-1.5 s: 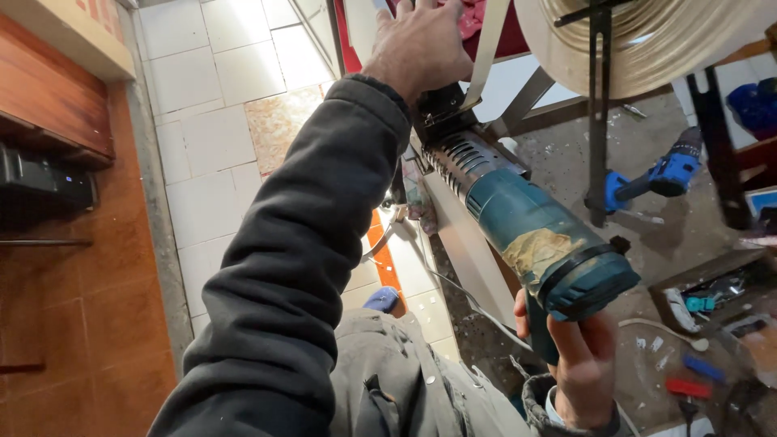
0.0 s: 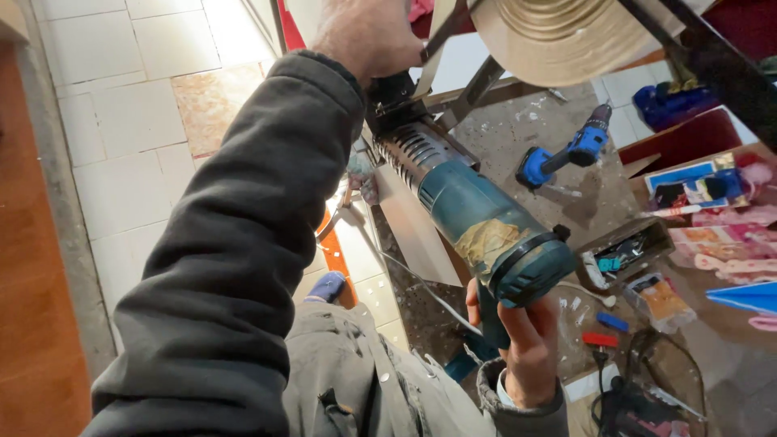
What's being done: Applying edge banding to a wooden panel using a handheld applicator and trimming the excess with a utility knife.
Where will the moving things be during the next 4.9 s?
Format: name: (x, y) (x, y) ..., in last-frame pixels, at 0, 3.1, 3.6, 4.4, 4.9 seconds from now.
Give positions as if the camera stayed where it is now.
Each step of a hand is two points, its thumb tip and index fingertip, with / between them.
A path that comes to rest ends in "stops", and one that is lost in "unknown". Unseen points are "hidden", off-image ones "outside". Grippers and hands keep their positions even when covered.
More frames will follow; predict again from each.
teal handheld edge bander with tape roll: (455, 192) (468, 237) (473, 253) (479, 269) (481, 281)
left hand: (420, 51)/(403, 22) (462, 96)/(421, 70) (455, 116)/(428, 92) (463, 130)/(433, 102) (469, 141)/(431, 110)
right hand: (505, 289)/(480, 282) (517, 335)/(495, 325) (530, 351)/(504, 336) (533, 370)/(509, 363) (546, 399)/(520, 380)

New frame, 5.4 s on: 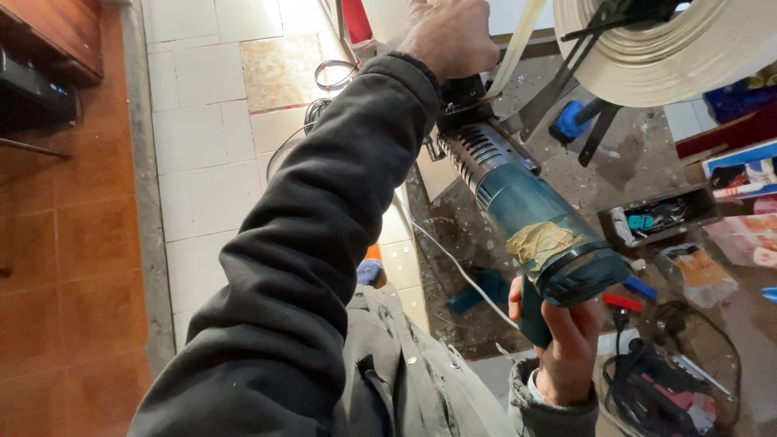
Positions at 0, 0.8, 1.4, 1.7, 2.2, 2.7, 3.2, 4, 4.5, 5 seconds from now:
teal handheld edge bander with tape roll: (507, 188) (513, 196) (515, 201) (519, 206) (519, 209) (519, 209) (521, 214) (517, 233) (546, 341) (528, 355)
left hand: (484, 56)/(475, 34) (486, 61)/(477, 37) (487, 67)/(482, 40) (490, 70)/(484, 42) (492, 63)/(488, 37) (502, 59)/(509, 19) (501, 80)/(498, 76) (500, 92)/(499, 90) (526, 201)/(535, 196) (553, 246)/(557, 242)
right hand: (554, 288)/(530, 275) (559, 306)/(534, 288) (563, 313)/(537, 297) (563, 320)/(541, 301) (564, 318)/(540, 302) (569, 315)/(542, 290) (559, 309)/(539, 289) (558, 333)/(532, 322) outside/(561, 413) (500, 401)/(506, 395)

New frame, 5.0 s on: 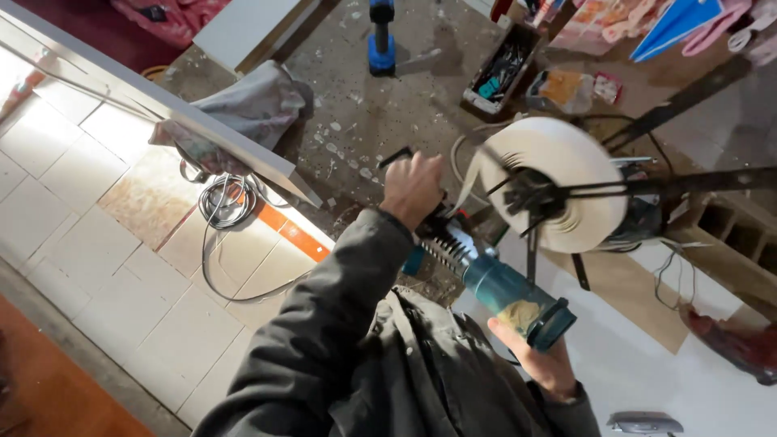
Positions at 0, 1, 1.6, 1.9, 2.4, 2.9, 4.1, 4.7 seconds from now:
teal handheld edge bander with tape roll: (486, 273) (477, 182) (465, 208) (465, 197) (467, 211) (450, 209) (394, 189) (395, 151)
teal edge banding end trimmer: (414, 260) (414, 260) (414, 260) (414, 260) (414, 260) (414, 260) (414, 260) (428, 252)
left hand: (435, 175)/(437, 169) (306, 222)/(277, 188) (288, 185)/(278, 159) (281, 184)/(277, 161) (282, 178)/(276, 159) (287, 188)/(285, 178) (288, 186)/(285, 169) (266, 184)/(251, 149)
right hand: (495, 325)/(498, 315) (481, 232)/(502, 219) (477, 246)/(472, 242) (452, 248)/(468, 237) (441, 257)/(450, 259) (420, 266)/(430, 274) (380, 271)/(392, 257) (432, 247)/(444, 234)

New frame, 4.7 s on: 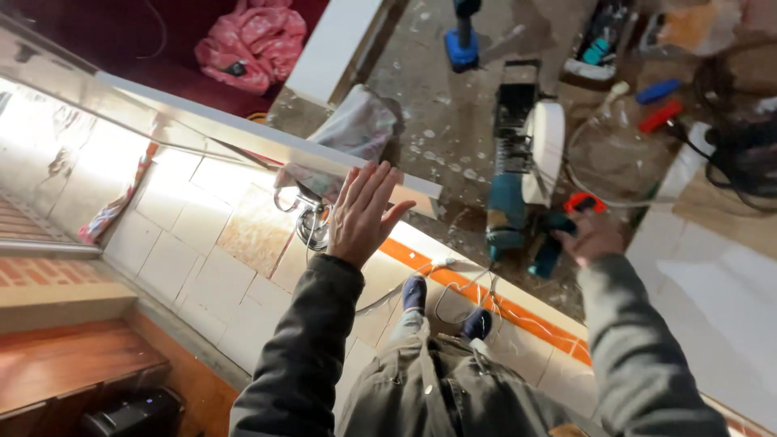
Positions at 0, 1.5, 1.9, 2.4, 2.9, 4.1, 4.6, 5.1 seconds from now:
teal edge banding end trimmer: (552, 239) (439, 157) (437, 156) (424, 171) (422, 167) (500, 290) (286, 248) (155, 231)
left hand: (408, 200)/(392, 169) (353, 184)/(347, 154) (343, 182)/(332, 152) (399, 185)/(400, 142) (399, 184)/(390, 157) (427, 195)/(423, 167) (235, 273)/(248, 211) (165, 228)/(167, 204)
right hand: (558, 234)/(569, 217) (461, 160)/(481, 130) (457, 148)/(466, 136) (430, 160)/(442, 162) (426, 164)/(444, 155) (513, 278)/(505, 258) (318, 254)/(333, 231) (160, 209)/(184, 204)

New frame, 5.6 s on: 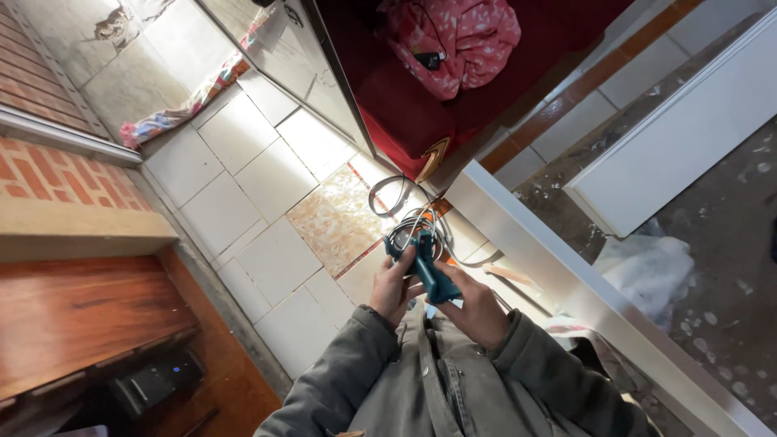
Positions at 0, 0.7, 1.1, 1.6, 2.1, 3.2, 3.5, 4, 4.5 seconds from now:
teal edge banding end trimmer: (424, 263) (423, 189) (426, 184) (436, 168) (442, 151) (438, 150) (414, 157) (399, 250) (460, 363)
left hand: (408, 249)/(418, 245) (419, 202)/(425, 207) (423, 205)/(429, 210) (434, 186)/(439, 193) (436, 176)/(437, 184) (449, 147)/(462, 175) (424, 154)/(436, 168) (429, 164)/(444, 188) (415, 181)/(428, 201)
right hand: (430, 300)/(437, 259) (417, 215)/(434, 216) (421, 212)/(439, 212) (427, 204)/(437, 214) (428, 180)/(438, 182) (425, 166)/(443, 174) (396, 183)/(419, 173) (385, 288)/(401, 277) (426, 367)/(443, 358)

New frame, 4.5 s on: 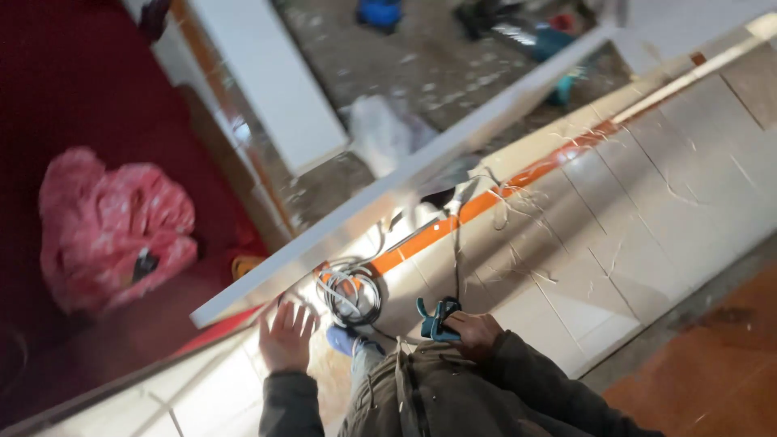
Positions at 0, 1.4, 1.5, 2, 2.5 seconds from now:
teal edge banding end trimmer: (439, 320) (660, 107) (652, 87) (581, 69) (634, 30)
right hand: (447, 343)/(441, 324) (632, 132)/(629, 148) (628, 111)/(631, 131) (578, 87)/(586, 96) (591, 130)/(584, 128)

